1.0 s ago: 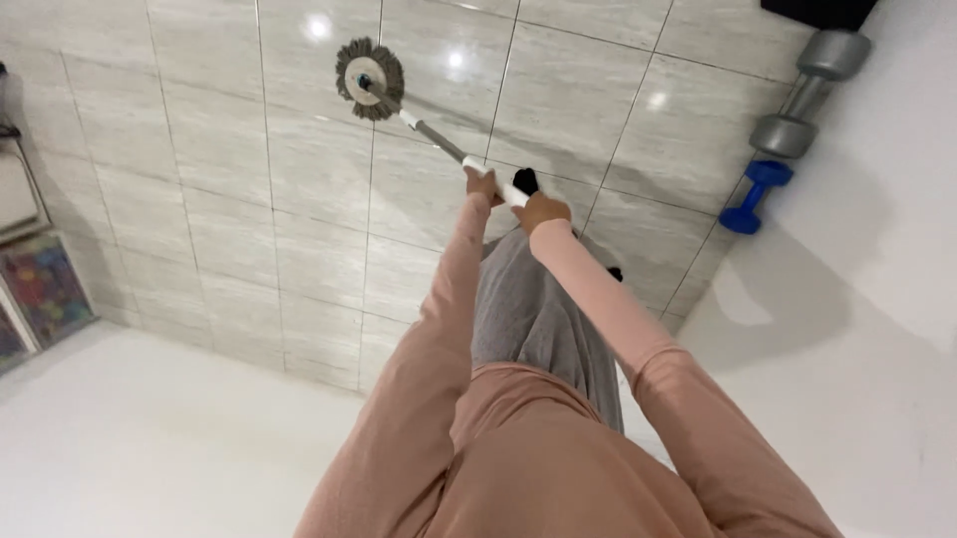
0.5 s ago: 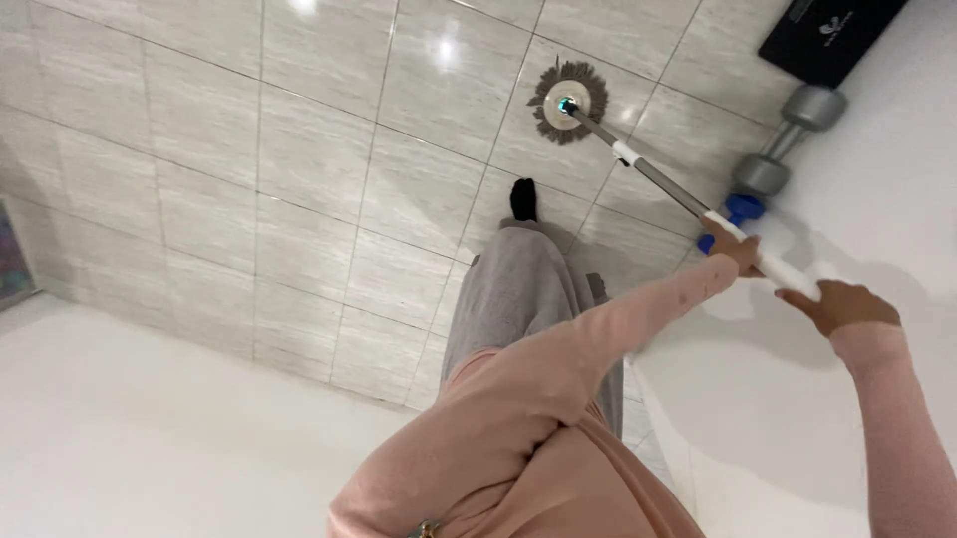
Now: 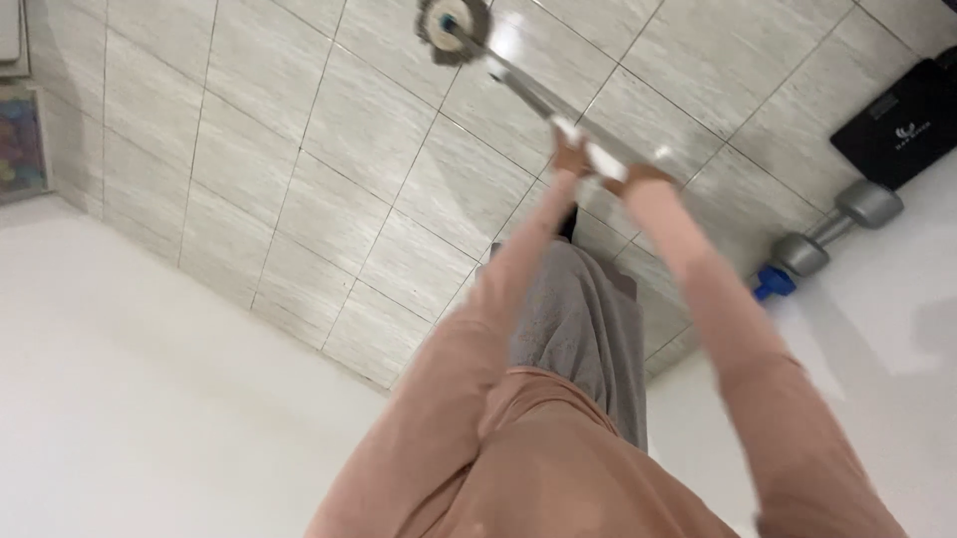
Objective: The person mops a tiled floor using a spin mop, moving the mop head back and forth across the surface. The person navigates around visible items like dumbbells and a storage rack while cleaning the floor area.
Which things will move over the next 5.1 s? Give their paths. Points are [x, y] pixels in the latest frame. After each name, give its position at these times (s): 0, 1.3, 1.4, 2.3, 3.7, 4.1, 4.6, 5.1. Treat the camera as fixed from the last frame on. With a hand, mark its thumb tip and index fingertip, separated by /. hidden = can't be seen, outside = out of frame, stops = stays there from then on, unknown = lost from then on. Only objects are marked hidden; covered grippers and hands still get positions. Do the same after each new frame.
spin mop with grey and white handle: [526, 94] [654, 71] [606, 39] outside [575, 7] [483, 225] [391, 417] [350, 416]
left hand: [560, 124]/[561, 129] [664, 159]/[646, 124] [633, 133]/[611, 101] [729, 122]/[711, 70] [622, 141]/[650, 159] [515, 334]/[531, 346] [384, 514]/[391, 503] [355, 499]/[377, 499]
right hand: [606, 189]/[629, 192] [631, 195]/[651, 213] [611, 173]/[634, 188] [723, 114]/[744, 134] [584, 123]/[595, 68] [480, 289]/[502, 237] [398, 439]/[419, 405] [361, 449]/[373, 413]

